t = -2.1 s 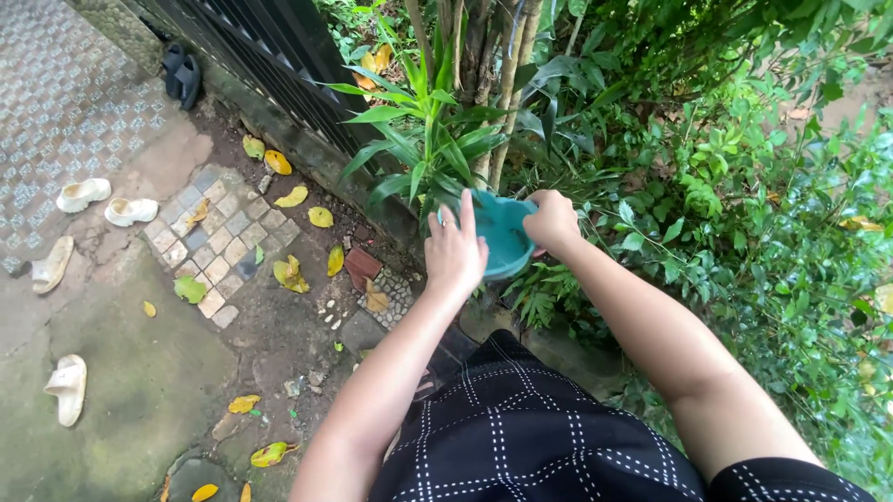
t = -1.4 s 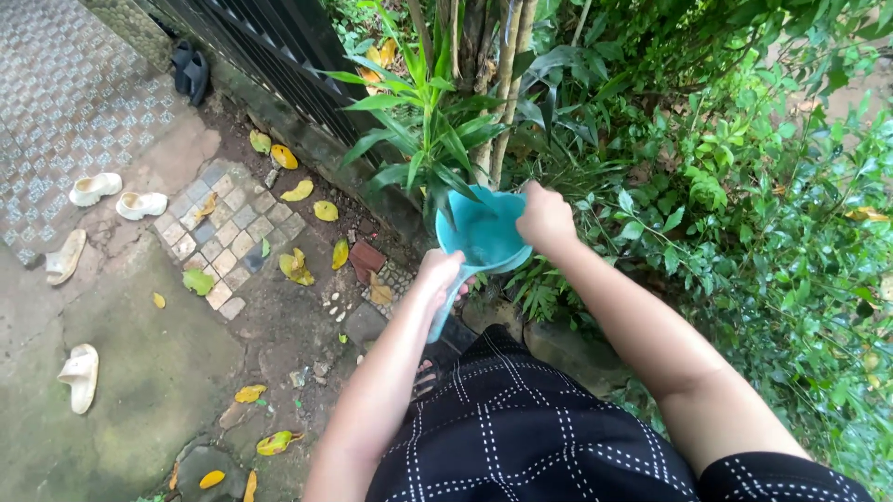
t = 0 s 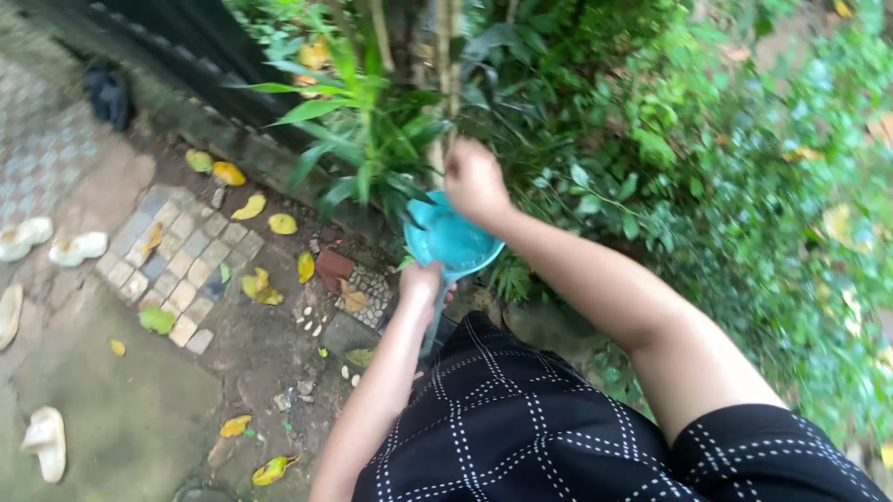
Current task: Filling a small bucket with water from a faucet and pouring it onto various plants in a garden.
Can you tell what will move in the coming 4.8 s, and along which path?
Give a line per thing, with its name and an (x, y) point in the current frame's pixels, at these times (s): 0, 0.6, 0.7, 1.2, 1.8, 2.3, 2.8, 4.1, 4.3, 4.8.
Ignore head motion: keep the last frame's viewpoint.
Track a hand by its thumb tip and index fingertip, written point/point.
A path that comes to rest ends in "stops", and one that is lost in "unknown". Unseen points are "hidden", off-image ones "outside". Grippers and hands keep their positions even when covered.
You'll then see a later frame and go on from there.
teal heart-shaped water dipper: (452, 238) (456, 223) (455, 222) (460, 220) (476, 226) (460, 228) (456, 237) (450, 221) (455, 224) (455, 198)
left hand: (439, 262)/(446, 264) (450, 252)/(458, 256) (449, 250)/(458, 254) (450, 249)/(459, 257) (461, 252)/(467, 257) (449, 256)/(458, 260) (444, 263)/(452, 268) (438, 252)/(447, 257) (444, 256)/(450, 261) (444, 229)/(451, 235)
right hand: (454, 171)/(448, 166) (442, 189)/(442, 188) (444, 169)/(444, 171) (463, 172)/(467, 183) (447, 195)/(456, 214) (502, 128)/(464, 108) (437, 204)/(447, 208) (453, 246)/(452, 240) (451, 244)/(453, 236) (431, 175)/(433, 169)

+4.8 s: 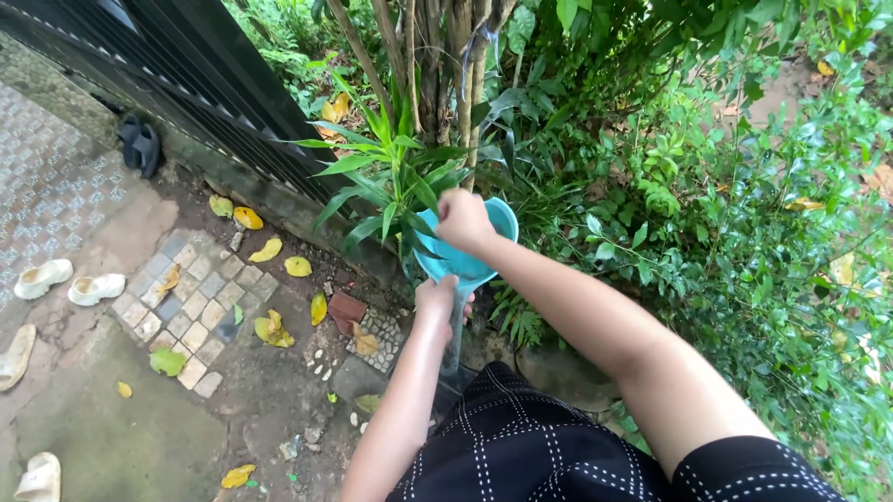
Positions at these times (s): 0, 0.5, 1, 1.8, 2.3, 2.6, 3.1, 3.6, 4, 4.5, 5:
teal heart-shaped water dipper: (465, 247) (467, 253) (500, 302) (577, 405) (663, 485) outside outside outside (890, 390) outside (859, 384)
left hand: (455, 276)/(461, 282) (456, 282)/(464, 287) (489, 336)/(495, 338) (552, 442)/(555, 445) outside outside outside outside (868, 430)/(867, 433) (879, 431)/(868, 432) (851, 424)/(849, 425)
right hand: (442, 226)/(443, 220) (463, 234)/(446, 219) (507, 313)/(478, 278) (604, 442)/(581, 409) outside outside (848, 498)/(856, 498) outside outside (799, 373)/(792, 379) outside

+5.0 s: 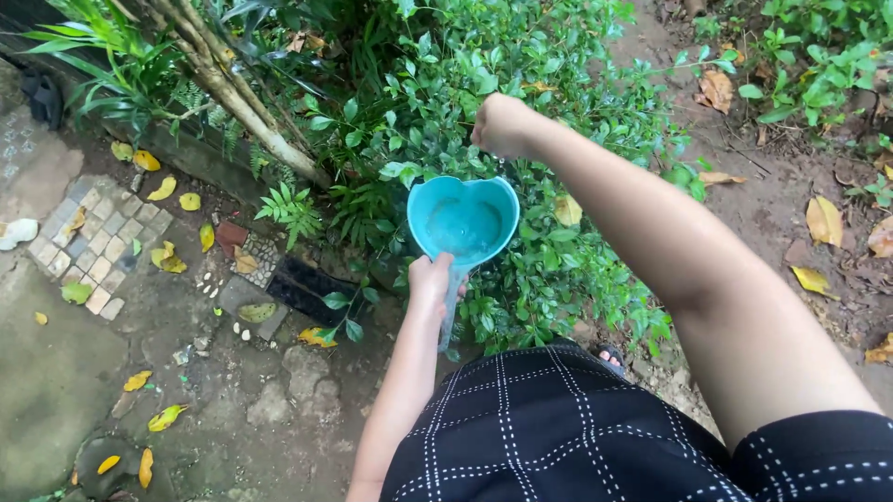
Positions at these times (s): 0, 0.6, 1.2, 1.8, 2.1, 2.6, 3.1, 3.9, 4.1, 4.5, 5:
teal heart-shaped water dipper: (462, 224) (459, 222) (460, 222) (469, 231) (459, 246) (446, 251) (446, 246) (458, 240) (459, 239) (464, 234) (453, 232)
left hand: (451, 254)/(458, 257) (448, 251)/(454, 257) (449, 252)/(458, 256) (458, 261)/(462, 270) (448, 276)/(455, 282) (437, 283)/(443, 291) (439, 279)/(446, 283) (448, 270)/(455, 276) (450, 270)/(455, 274) (453, 266)/(456, 275) (446, 263)/(455, 268)
right hand: (486, 141)/(478, 146) (450, 212)/(439, 206) (458, 153)/(451, 164) (455, 230)/(450, 232) (433, 253)/(432, 247) (426, 182)/(423, 178) (429, 239)/(427, 239) (542, 120)/(535, 119) (504, 163)/(498, 158) (449, 253)/(448, 252) (427, 128)/(411, 125)

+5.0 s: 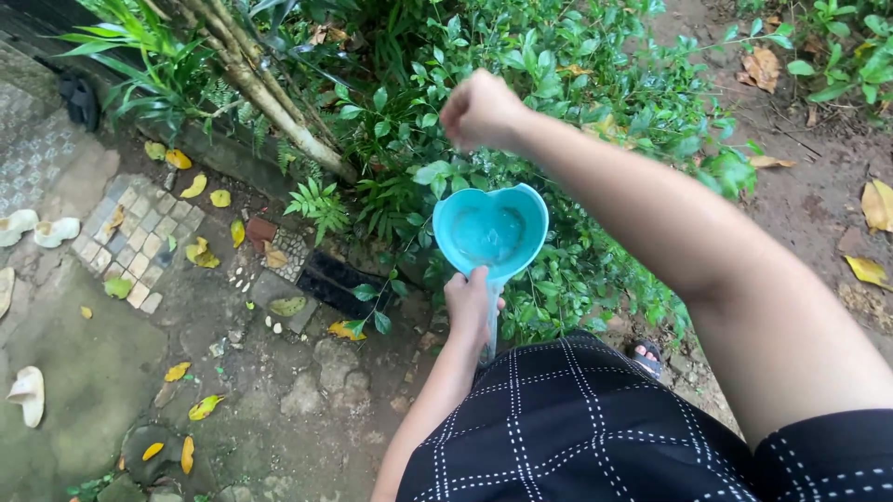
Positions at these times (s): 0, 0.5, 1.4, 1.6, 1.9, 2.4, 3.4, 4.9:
teal heart-shaped water dipper: (488, 234) (489, 235) (499, 214) (500, 217) (500, 206) (484, 187) (477, 179) (480, 175)
left hand: (481, 266)/(490, 271) (483, 264)/(489, 273) (492, 248)/(499, 254) (494, 249)/(500, 254) (498, 244)/(499, 244) (497, 224)/(494, 226) (513, 209)/(500, 214) (514, 207)/(503, 214)
right hand: (462, 129)/(446, 127) (472, 204)/(467, 206) (485, 81)/(500, 115) (496, 124)/(474, 103) (496, 220)/(497, 223) (449, 141)/(468, 155) (440, 193)/(435, 209) (452, 193)/(448, 199)

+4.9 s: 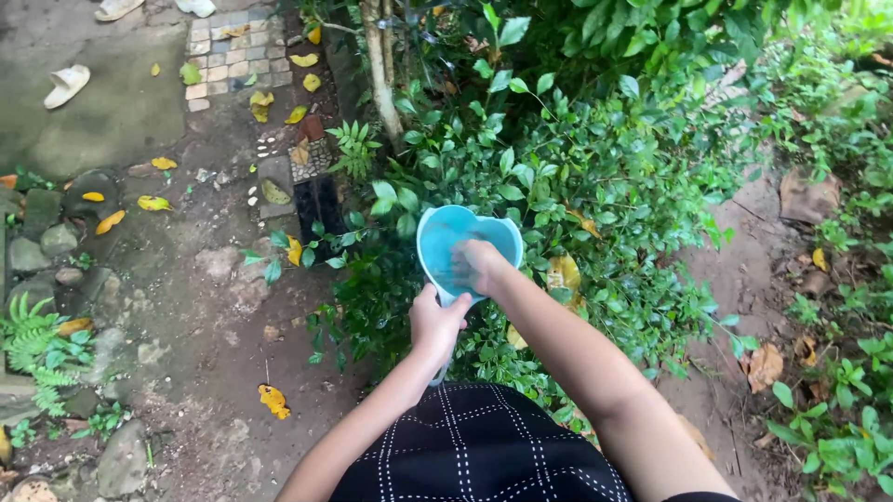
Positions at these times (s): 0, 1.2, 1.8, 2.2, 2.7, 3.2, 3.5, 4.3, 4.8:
teal heart-shaped water dipper: (467, 252) (430, 255) (434, 250) (431, 251) (434, 243) (441, 238) (447, 235) stops
left hand: (469, 297)/(459, 294) (438, 291)/(431, 286) (438, 291)/(427, 290) (435, 292)/(424, 291) (439, 281)/(429, 278) (449, 278)/(432, 275) (454, 278)/(441, 278) (453, 278)/(438, 269) (453, 281)/(437, 272)
right hand: (451, 247)/(448, 249) (606, 152)/(613, 152) (410, 267)/(407, 266) (426, 223)/(433, 236) (502, 184)/(492, 177) (446, 235)/(448, 227) (439, 230)/(439, 221) (477, 208)/(470, 199) (453, 226)/(442, 229)

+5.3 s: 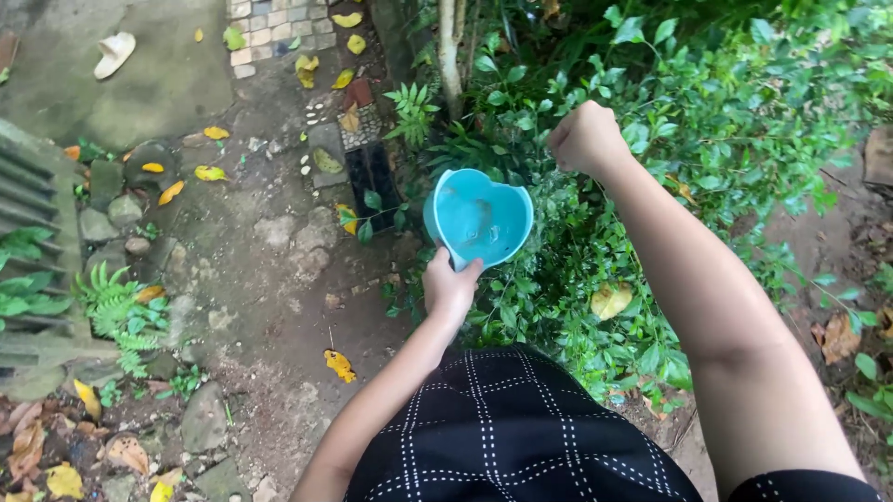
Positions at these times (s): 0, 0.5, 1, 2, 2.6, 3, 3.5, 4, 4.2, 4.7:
teal heart-shaped water dipper: (477, 220) (488, 218) (507, 211) (573, 182) (576, 175) (581, 173) (574, 174) (572, 174) (567, 173) (557, 174)
left hand: (481, 261)/(469, 259) (487, 258)/(478, 255) (499, 252)/(495, 245) (562, 221)/(553, 217) (570, 217)/(557, 211) (574, 215)/(561, 209) (568, 217)/(555, 201) (568, 216)/(552, 201) (562, 215)/(548, 202) (554, 213)/(543, 207)
right hand: (560, 159)/(552, 149) (658, 127)/(655, 124) (532, 196)/(525, 191) (607, 141)/(606, 159) (593, 164)/(587, 163) (566, 167)/(554, 171) (681, 130)/(670, 106) (562, 179)/(557, 181) (557, 183)/(548, 185) (650, 87)/(644, 80)

